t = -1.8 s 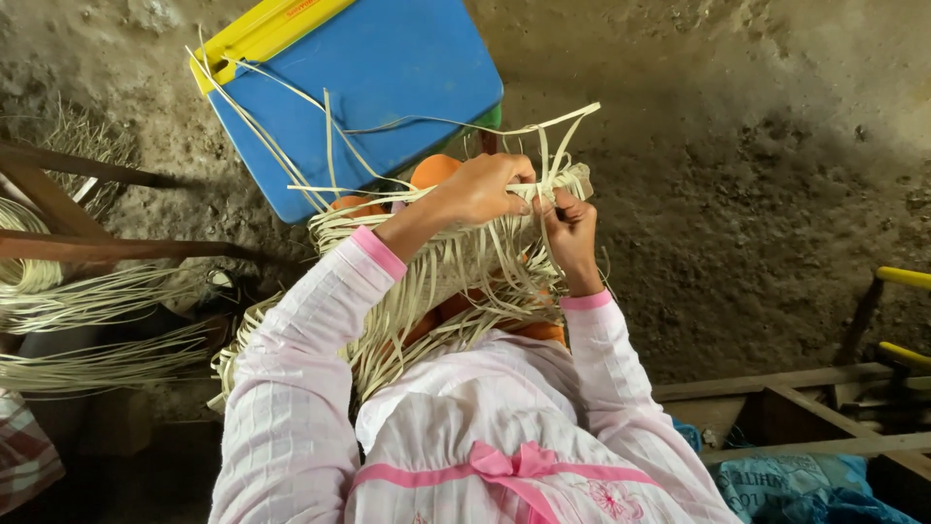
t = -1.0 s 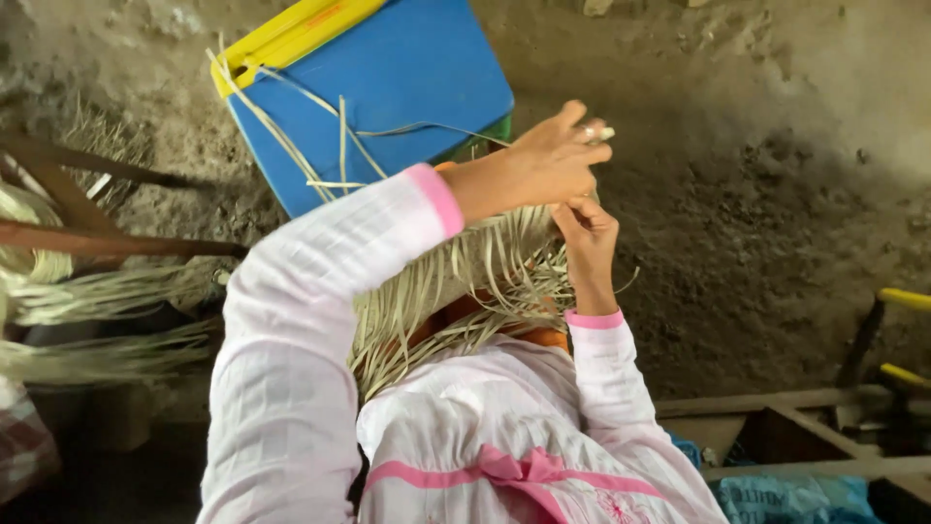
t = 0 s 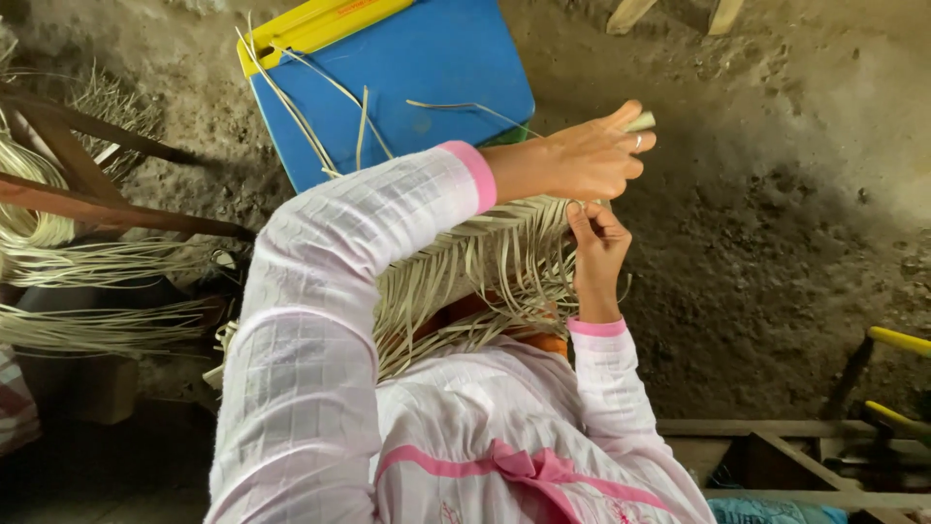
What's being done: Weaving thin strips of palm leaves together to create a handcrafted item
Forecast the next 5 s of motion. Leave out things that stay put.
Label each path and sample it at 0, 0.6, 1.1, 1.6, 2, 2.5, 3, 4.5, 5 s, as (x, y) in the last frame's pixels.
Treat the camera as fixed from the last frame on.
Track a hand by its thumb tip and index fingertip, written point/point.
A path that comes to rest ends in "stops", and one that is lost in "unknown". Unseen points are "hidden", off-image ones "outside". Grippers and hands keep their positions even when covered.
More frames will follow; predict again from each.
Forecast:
left hand: (608, 174)/(592, 179) (613, 184)/(573, 186) (611, 200)/(598, 197) (611, 198)/(598, 193) (616, 197)/(593, 193) (629, 184)/(595, 184) (622, 177)/(595, 182) (306, 20)/(299, 16) (577, 186)/(561, 200)
right hand: (576, 209)/(572, 215) (575, 209)/(581, 210) (586, 207)/(589, 215) (587, 208)/(589, 210) (592, 201)/(590, 207) (595, 202)/(593, 211) (595, 204)/(587, 212) (595, 200)/(592, 202) (588, 197)/(588, 202)

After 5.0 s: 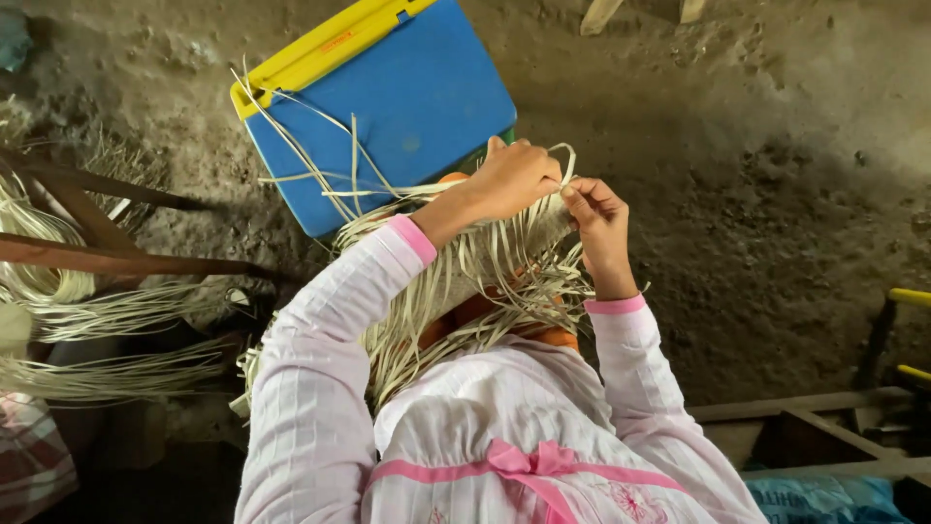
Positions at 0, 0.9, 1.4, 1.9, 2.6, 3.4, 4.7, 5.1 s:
woven palm-leaf piece with loose strips: (436, 284) (441, 281) (443, 280) (449, 280) (446, 279) (450, 281) (435, 269) (426, 256)
left hand: (553, 181)/(540, 196) (546, 169)/(533, 195) (551, 174)/(542, 194) (550, 177)/(550, 186) (552, 177)/(549, 175) (545, 174)/(552, 179) (227, 42)/(217, 36) (109, 371)/(95, 361)
right hand: (565, 191)/(566, 195) (575, 166)/(581, 167) (548, 210)/(551, 207) (549, 210)/(553, 205) (681, 302)/(701, 323) (562, 189)/(569, 184) (579, 183)/(579, 180) (641, 157)/(647, 161)

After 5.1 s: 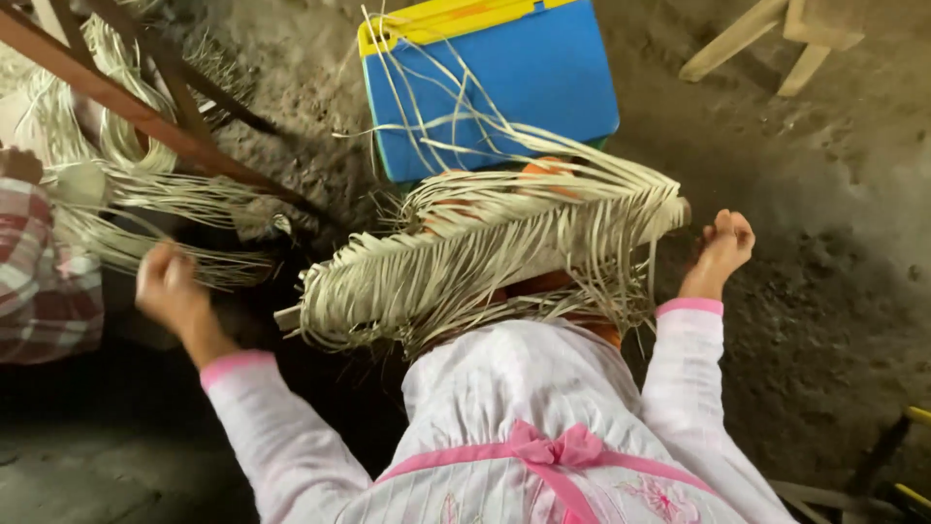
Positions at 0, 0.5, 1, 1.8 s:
left hand: (181, 257)/(174, 244) (267, 297)/(290, 293) (278, 288)/(290, 303) (292, 283)/(305, 281)
right hand: (729, 211)/(735, 216) (681, 176)/(666, 186) (685, 170)/(664, 181) (701, 188)/(681, 194)

